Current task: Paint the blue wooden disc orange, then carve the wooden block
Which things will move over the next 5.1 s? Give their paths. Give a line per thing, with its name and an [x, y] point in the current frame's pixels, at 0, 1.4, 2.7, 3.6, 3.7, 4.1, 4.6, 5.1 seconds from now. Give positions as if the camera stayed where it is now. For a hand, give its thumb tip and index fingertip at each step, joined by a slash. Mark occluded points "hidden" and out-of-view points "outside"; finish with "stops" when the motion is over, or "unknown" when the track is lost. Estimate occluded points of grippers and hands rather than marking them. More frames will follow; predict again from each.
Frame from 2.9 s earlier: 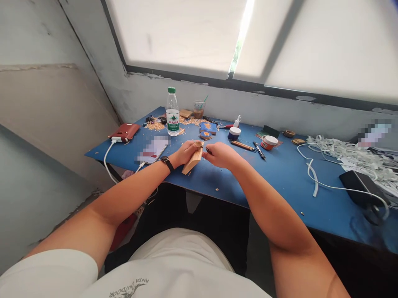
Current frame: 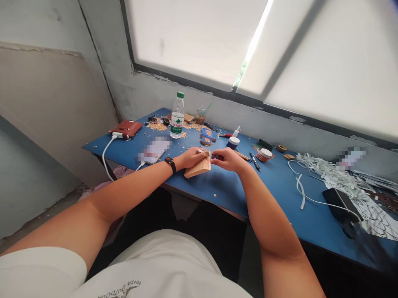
left hand: [212, 153]/[203, 161] [210, 149]/[203, 158] [213, 150]/[202, 156] [213, 141]/[200, 154] [212, 141]/[199, 155] [214, 149]/[204, 156] [212, 154]/[205, 156] [215, 151]/[204, 156]
right hand: [205, 162]/[217, 162] [203, 159]/[212, 163] [207, 157]/[213, 162] [203, 154]/[218, 162] [203, 153]/[217, 162] [207, 157]/[218, 163] [209, 159]/[219, 164] [205, 162]/[221, 164]

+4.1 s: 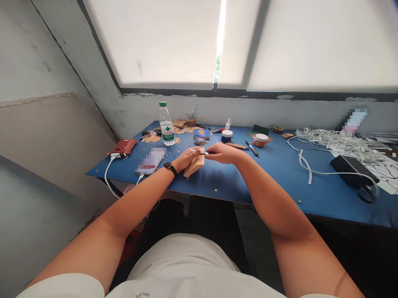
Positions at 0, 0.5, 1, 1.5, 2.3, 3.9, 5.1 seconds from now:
right hand: [201, 156]/[213, 159] [203, 158]/[214, 159] [200, 160]/[215, 159] [194, 166]/[213, 163] [195, 163]/[210, 161] [195, 166]/[207, 163] [193, 162]/[210, 161]

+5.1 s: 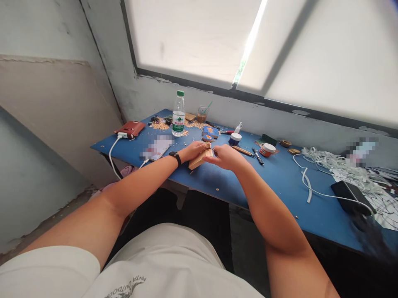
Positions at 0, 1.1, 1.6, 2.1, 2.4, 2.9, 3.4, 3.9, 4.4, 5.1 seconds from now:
right hand: [199, 158]/[215, 160] [205, 156]/[213, 161] [207, 154]/[213, 160] [206, 156]/[214, 160] [205, 156]/[211, 161] [205, 152]/[213, 157] [204, 154]/[210, 160] [204, 152]/[211, 157] stops

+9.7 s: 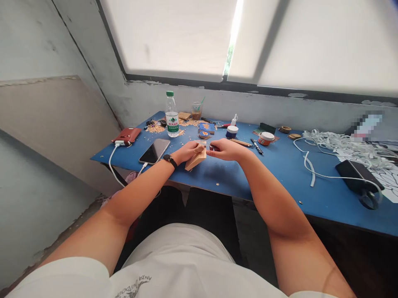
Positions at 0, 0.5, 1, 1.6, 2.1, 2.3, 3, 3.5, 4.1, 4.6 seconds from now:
light wooden block: [196, 159] [198, 154] [199, 151] stops
left hand: [207, 146]/[200, 152] [206, 151]/[202, 146] [204, 161]/[206, 137] [204, 155]/[204, 141] [207, 158]/[208, 144] stops
right hand: [202, 153]/[214, 154] [200, 156]/[216, 156] [202, 157]/[215, 160] [201, 161]/[214, 162] [202, 158]/[216, 162] [202, 158]/[217, 161] [208, 154]/[218, 155] [212, 149]/[216, 154] [217, 150]/[219, 154] [214, 149]/[218, 153]

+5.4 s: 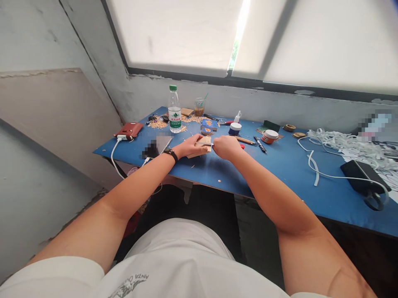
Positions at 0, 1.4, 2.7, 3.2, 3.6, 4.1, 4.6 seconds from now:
red-handled utility knife: [224, 146] [218, 145] [226, 139] [231, 140] [216, 146] [227, 137] [232, 139]
right hand: [216, 146]/[216, 149] [218, 145]/[221, 148] [222, 141]/[224, 145] [225, 141]/[224, 144] [214, 147]/[216, 151] [225, 138]/[227, 142] [228, 139]/[230, 142]

